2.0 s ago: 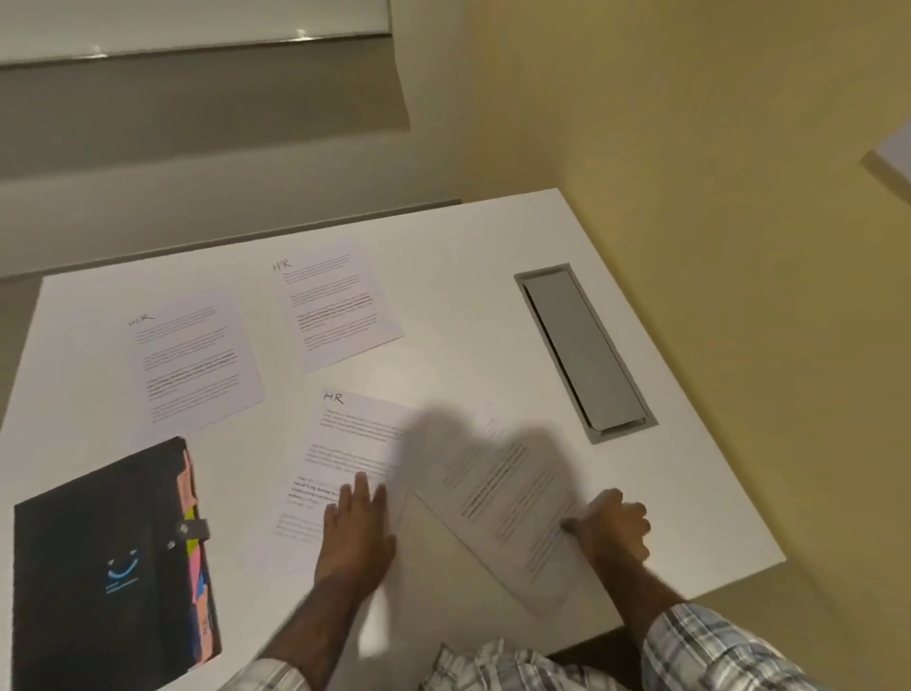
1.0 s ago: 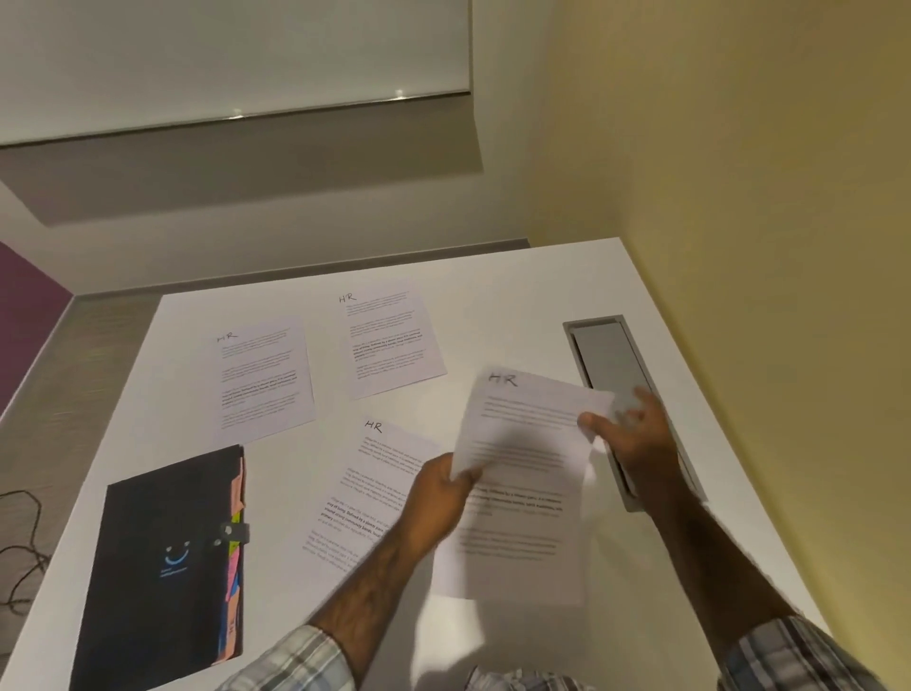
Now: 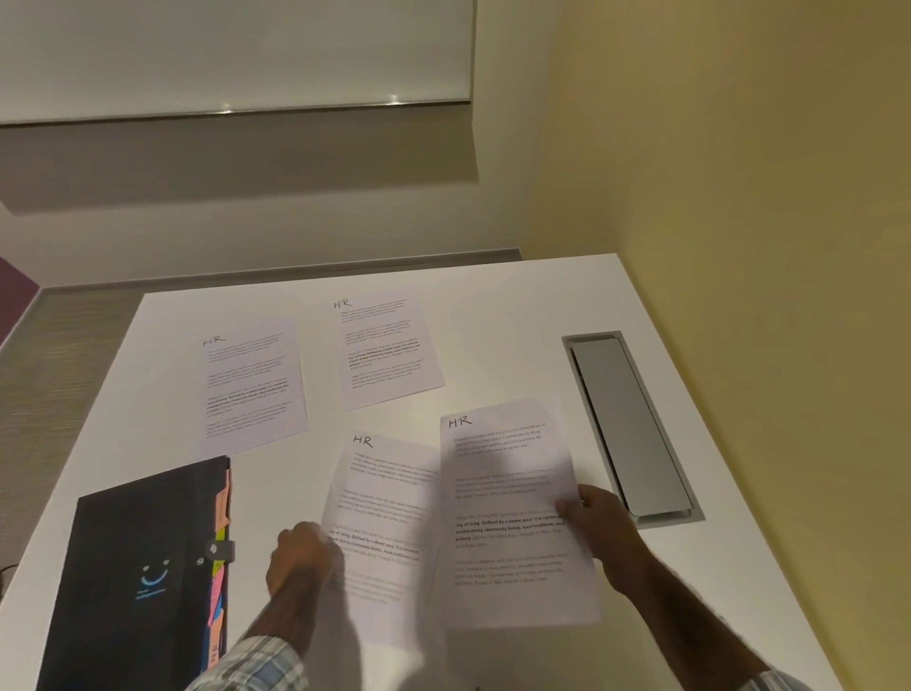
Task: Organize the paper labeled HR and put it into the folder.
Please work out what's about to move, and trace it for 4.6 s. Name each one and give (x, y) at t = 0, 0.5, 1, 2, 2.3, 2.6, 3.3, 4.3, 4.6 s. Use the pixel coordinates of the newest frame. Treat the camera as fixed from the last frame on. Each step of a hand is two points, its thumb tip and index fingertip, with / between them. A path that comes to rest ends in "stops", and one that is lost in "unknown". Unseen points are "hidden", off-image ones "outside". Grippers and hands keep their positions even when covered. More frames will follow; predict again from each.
printed sheet labeled HR: (512, 513) (490, 495) (416, 461) (393, 434) (399, 429) (429, 405) hidden hidden hidden
printed sheet labeled HR: (382, 536) (400, 484) hidden hidden hidden hidden hidden hidden hidden
printed sheet labeled HR: (251, 388) (251, 388) (251, 388) (252, 377) (213, 356) (320, 412) (422, 416) (542, 443) (554, 450)
left hand: (331, 549)/(322, 546) (377, 510)/(392, 496) (337, 483)/(355, 477) (204, 404)/(207, 405) (164, 394)/(171, 389) (266, 465)/(270, 453) (372, 424)/(380, 421) (372, 396)/(350, 395) (358, 398)/(356, 399)
right hand: (561, 505)/(551, 505) (540, 480)/(529, 485) (470, 459)/(464, 461) (434, 434)/(432, 422) (439, 426)/(439, 416) (448, 418)/(438, 411) (465, 425)/(459, 415) (570, 455)/(572, 450) (582, 460)/(583, 457)

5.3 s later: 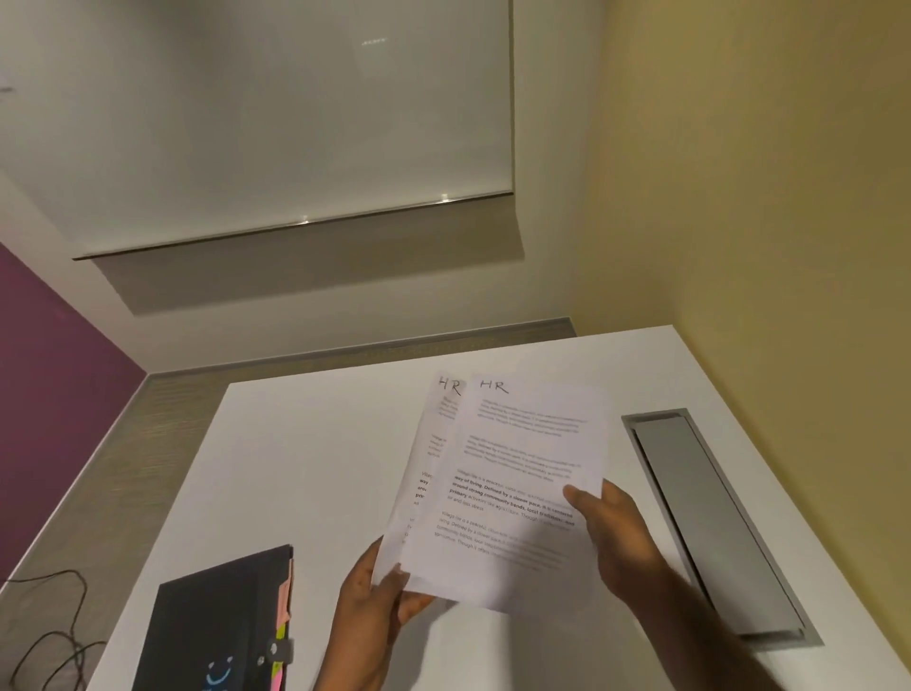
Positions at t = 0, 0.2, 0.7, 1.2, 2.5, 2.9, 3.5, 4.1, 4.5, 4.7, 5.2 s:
printed sheet labeled HR: (510, 494) (509, 512) (519, 565) (543, 564) (552, 602) (553, 627) (553, 617) (568, 643) (543, 646) (506, 639) (297, 645)
printed sheet labeled HR: (431, 477) (426, 488) (396, 530) hidden hidden hidden hidden hidden hidden hidden hidden
left hand: (411, 565)/(414, 533) (419, 602)/(423, 563) (446, 567)/(451, 543) (473, 586)/(479, 553) (500, 622)/(506, 591) (500, 642)/(503, 606) (499, 622)/(513, 600) (508, 678)/(513, 647) (489, 690)/(492, 669) (442, 673)/(446, 668) (238, 660)/(260, 639)
right hand: (569, 495)/(557, 472) (568, 514)/(552, 487) (569, 550)/(550, 523) (586, 566)/(582, 545) (609, 587)/(593, 552) (598, 610)/(585, 587) (602, 595)/(591, 575) (607, 641)/(598, 620) (584, 659)/(583, 652) (555, 655)/(548, 661) (365, 650)/(346, 640)

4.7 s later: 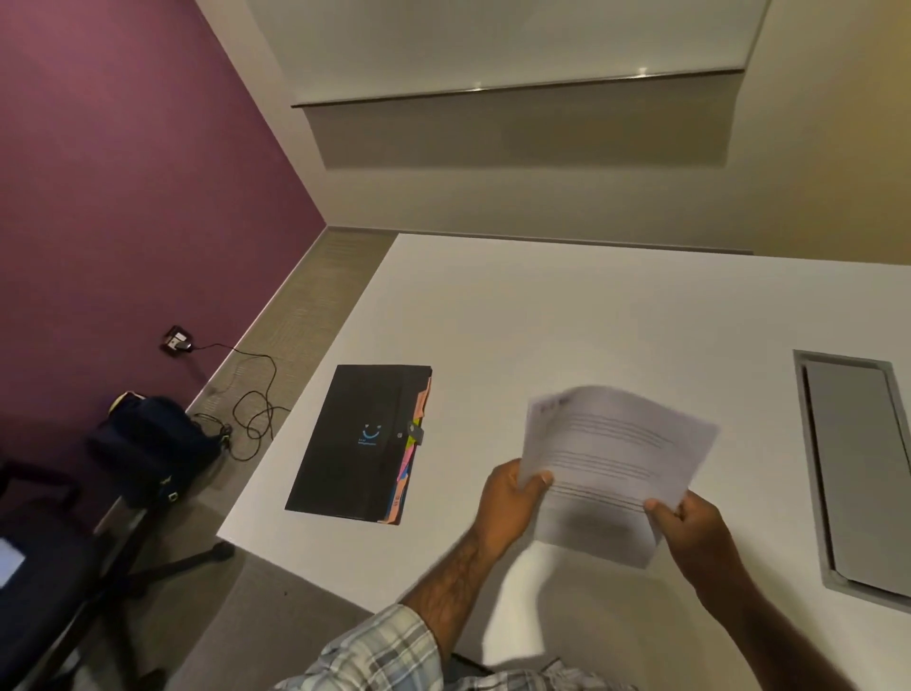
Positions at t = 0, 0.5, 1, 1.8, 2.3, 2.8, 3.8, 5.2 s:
printed sheet labeled HR: (609, 474) (443, 414) (474, 442) (475, 448) (481, 461) (488, 471) (401, 406) (369, 415)
black smiley folder with colored tabs: (363, 440) (363, 440) (363, 440) (363, 440) (363, 440) (361, 441) (341, 426) (361, 423)
left hand: (549, 474)/(549, 476) (404, 406)/(418, 402) (401, 478)/(380, 429) (405, 477)/(395, 427) (402, 474)/(402, 432) (405, 469)/(398, 442) (356, 412)/(361, 402) (364, 397)/(364, 392)
right hand: (651, 502)/(642, 504) (491, 436)/(478, 425) (513, 461)/(506, 463) (509, 474)/(504, 466) (517, 485)/(512, 476) (524, 499)/(521, 490) (444, 418)/(432, 431) (371, 409)/(374, 416)

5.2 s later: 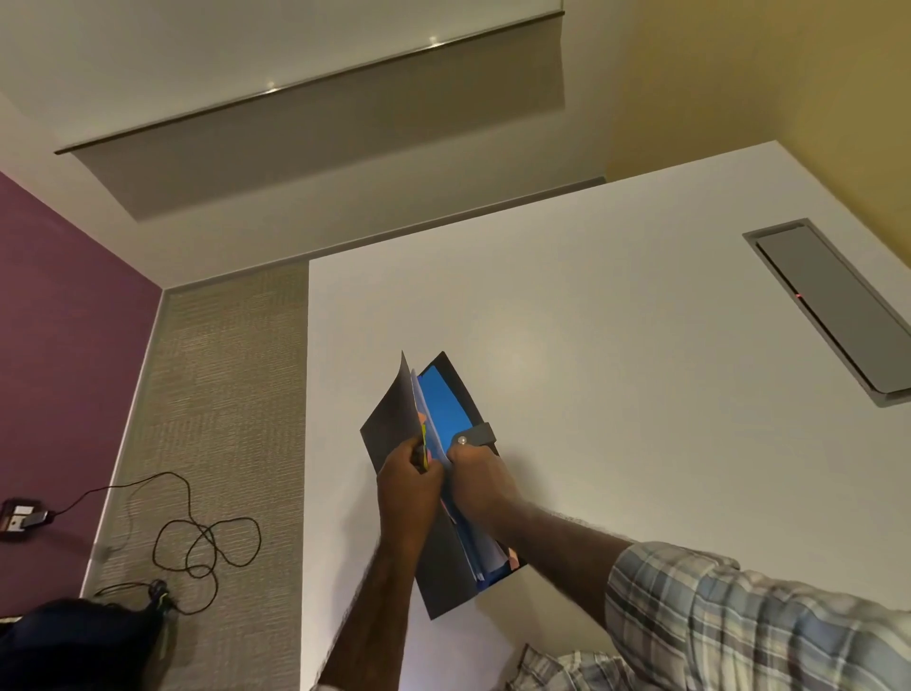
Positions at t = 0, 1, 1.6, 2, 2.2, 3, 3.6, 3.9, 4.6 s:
black smiley folder with colored tabs: (434, 484) (457, 469) (454, 476) (454, 477) (454, 477) (454, 477) (454, 477) (455, 478) (512, 415)
left hand: (436, 453)/(424, 448) (515, 434)/(501, 438) (488, 486)/(453, 452) (490, 488)/(454, 454) (491, 489)/(455, 454) (485, 486)/(454, 455) (487, 488)/(454, 456) (442, 514)/(397, 501) (460, 438)/(451, 428)
right hand: (446, 463)/(449, 469) (548, 459)/(549, 428) (508, 486)/(500, 441) (494, 484)/(491, 441) (491, 485)/(493, 438) (494, 493)/(495, 448) (487, 494)/(491, 443) (517, 465)/(523, 470) (581, 419)/(582, 411)

